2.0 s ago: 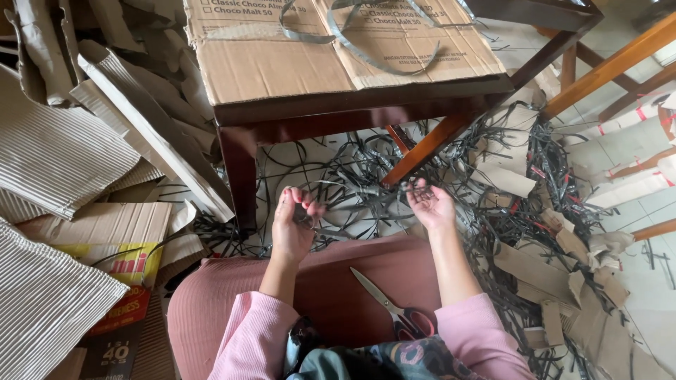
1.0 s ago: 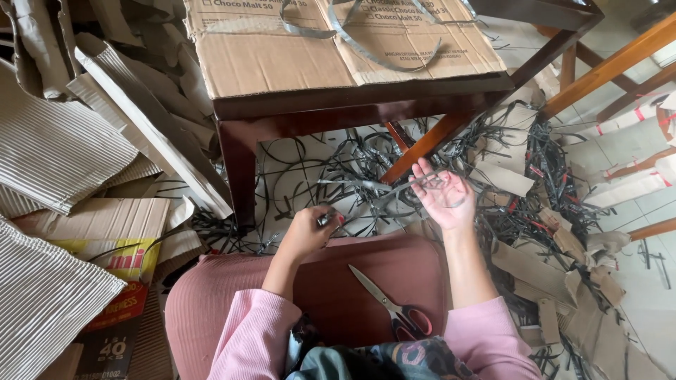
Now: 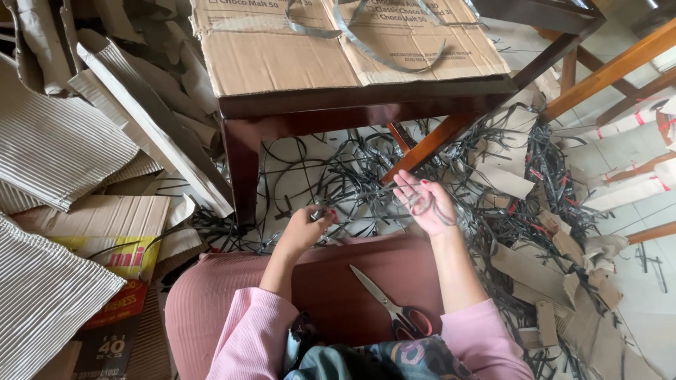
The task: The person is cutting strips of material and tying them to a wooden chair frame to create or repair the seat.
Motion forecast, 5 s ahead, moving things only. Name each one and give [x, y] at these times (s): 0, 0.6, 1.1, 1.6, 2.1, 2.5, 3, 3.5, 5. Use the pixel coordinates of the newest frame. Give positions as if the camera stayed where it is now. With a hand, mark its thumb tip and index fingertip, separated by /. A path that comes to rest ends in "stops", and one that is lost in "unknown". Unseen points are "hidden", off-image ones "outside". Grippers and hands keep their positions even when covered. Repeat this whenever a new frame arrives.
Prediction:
gray plastic strip: [319, 213] [308, 203] [346, 236] [324, 207] [305, 206] [331, 223] [327, 211] [337, 214] [404, 187]
thin gray plastic strip: [420, 202] [383, 211] [417, 203] [415, 202] [384, 220] [425, 199] [389, 221] outside hidden
left hand: [335, 216]/[333, 225] [323, 188]/[319, 196] [367, 258]/[357, 251] [354, 230]/[340, 195] [312, 189]/[321, 207] [356, 241]/[336, 227] [342, 208]/[334, 224] [344, 215]/[343, 226] [345, 227]/[306, 188]
right hand: [421, 182]/[420, 187] [390, 208]/[381, 203] [417, 173]/[415, 188] [420, 182]/[414, 187] [370, 235]/[378, 217] [426, 175]/[427, 191] [385, 208]/[383, 211] outside [413, 185]/[409, 181]

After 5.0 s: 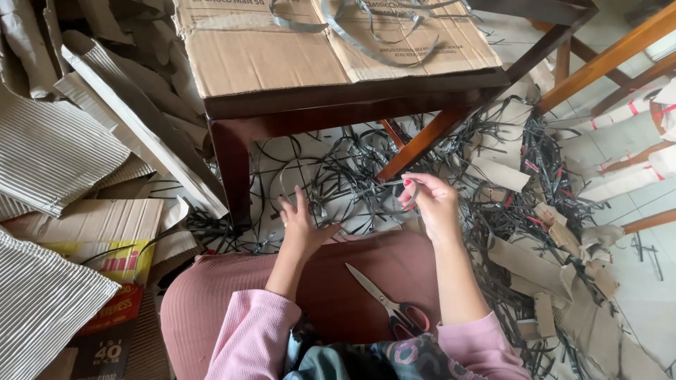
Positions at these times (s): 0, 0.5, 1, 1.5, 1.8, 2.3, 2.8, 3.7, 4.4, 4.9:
gray plastic strip: [399, 184] [373, 212] [334, 210] [331, 201] [353, 207] [357, 211] [355, 201] [352, 215] [362, 217] [361, 220]
left hand: [342, 225]/[301, 187] [367, 232]/[371, 219] [328, 194]/[339, 187] [278, 188]/[282, 176] [340, 198]/[347, 194] [346, 203]/[350, 195] [316, 192]/[325, 191] [350, 204]/[349, 208] [361, 223]/[359, 205] [358, 224]/[358, 219]
right hand: [408, 181]/[405, 177] [373, 186]/[372, 180] [334, 223]/[337, 201] [382, 215]/[378, 214] [378, 214]/[374, 211] [379, 216]/[374, 212] [402, 204]/[400, 201] [364, 223]/[362, 215] [368, 220]/[367, 214] [364, 223]/[366, 222]

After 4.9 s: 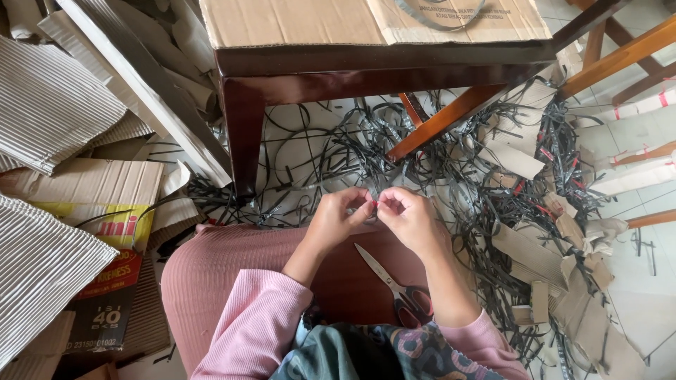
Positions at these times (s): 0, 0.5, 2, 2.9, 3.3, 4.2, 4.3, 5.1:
gray plastic strip: [376, 204] [376, 188] [361, 200] [333, 193] [330, 193] [346, 233] [347, 215] [310, 183]
thin gray plastic strip: hidden hidden hidden [470, 190] [419, 231] [407, 206] [421, 185] [387, 237]
left hand: [373, 208]/[373, 202] [354, 187]/[357, 184] [359, 217]/[356, 204] [364, 207]/[340, 191] [341, 186]/[340, 191] [353, 244]/[352, 236] [351, 225]/[358, 221] [325, 168]/[325, 164]
right hand: [378, 206]/[381, 206] [410, 184]/[406, 182] [417, 182]/[425, 186] [490, 162]/[473, 164] [418, 239]/[413, 239] [404, 208]/[403, 209] [433, 178]/[430, 190] [380, 241]/[377, 224]

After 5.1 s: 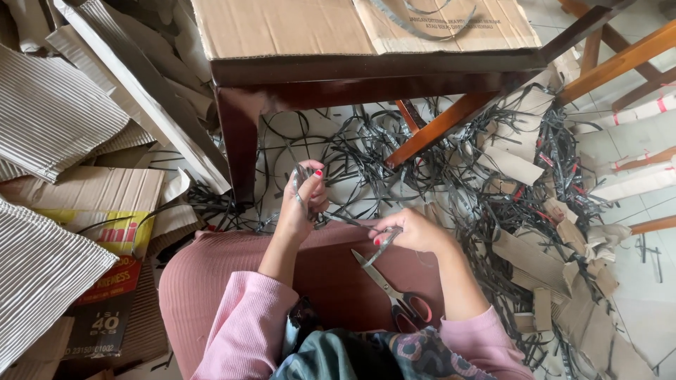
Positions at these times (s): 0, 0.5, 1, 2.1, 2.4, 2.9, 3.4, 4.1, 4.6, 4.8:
scissors with black and red handles: [394, 294] [394, 294] [394, 294] [394, 294] [394, 294] [394, 294] [394, 294] [398, 296] [393, 291] [422, 244]
gray plastic strip: [305, 185] [331, 201] [321, 193] [318, 199] [342, 209] [339, 203] [334, 198] [332, 193] [341, 201] [346, 203]
thin gray plastic strip: [382, 240] [422, 199] [411, 212] [416, 207] [431, 205] [386, 228] outside hidden hidden hidden
left hand: [320, 170]/[320, 166] [360, 209]/[358, 195] [344, 175]/[352, 196] [335, 180]/[338, 198] [360, 226]/[352, 192] [346, 215]/[351, 212] [342, 199]/[341, 190] [345, 196]/[339, 175] [363, 201]/[358, 180] [364, 208]/[365, 185]
right hand: [376, 243]/[373, 226] [441, 176]/[436, 192] [397, 199]/[399, 199] [424, 177]/[419, 187] [440, 173]/[436, 183] [380, 211]/[367, 201] outside [406, 314]/[416, 298] [405, 314]/[409, 307] [414, 277]/[418, 270]

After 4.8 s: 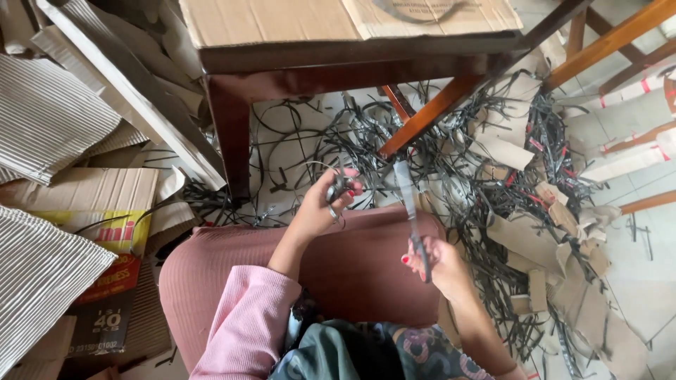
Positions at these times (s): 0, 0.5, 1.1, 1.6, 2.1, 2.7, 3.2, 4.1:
scissors with black and red handles: [414, 227] [363, 172] [413, 180] [419, 181] [398, 179] [388, 243] [390, 189] [414, 183]
gray plastic strip: [337, 190] [347, 204] [359, 190] [362, 198] [341, 167] [338, 165] [370, 206] [370, 194]
left hand: [354, 194]/[355, 171] [347, 208]/[356, 193] [336, 201]/[342, 171] [357, 200]/[355, 199] [333, 174]/[336, 174] [335, 177]/[340, 167] [365, 210]/[359, 179] [357, 202]/[358, 197]
right hand: [408, 260]/[411, 253] [350, 185]/[368, 181] [374, 193]/[387, 187] [385, 184]/[394, 183] [372, 199]/[381, 195] [397, 256]/[385, 255] [363, 212]/[378, 198] [387, 195]/[408, 189]

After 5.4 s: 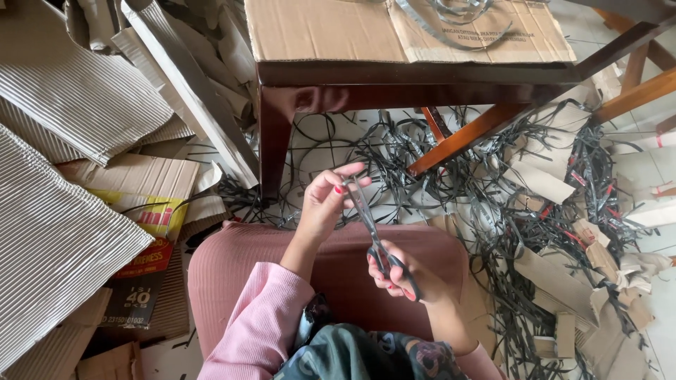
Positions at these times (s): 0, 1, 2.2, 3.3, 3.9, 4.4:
scissors with black and red handles: [377, 245] [413, 194] [407, 230] [457, 182] [411, 188] [436, 180]
gray plastic strip: [348, 184] [381, 156] [388, 181] [391, 185] [389, 189] [391, 162]
left hand: [342, 185]/[341, 190] [381, 182]/[380, 179] [380, 187]/[378, 191] [384, 181]/[387, 190] [385, 178]/[391, 187] [364, 163]/[372, 175]
right hand: [398, 268]/[371, 260] [422, 218]/[409, 212] [409, 242]/[404, 252] [405, 182]/[426, 181] [383, 192]/[393, 202] [408, 178]/[418, 191]

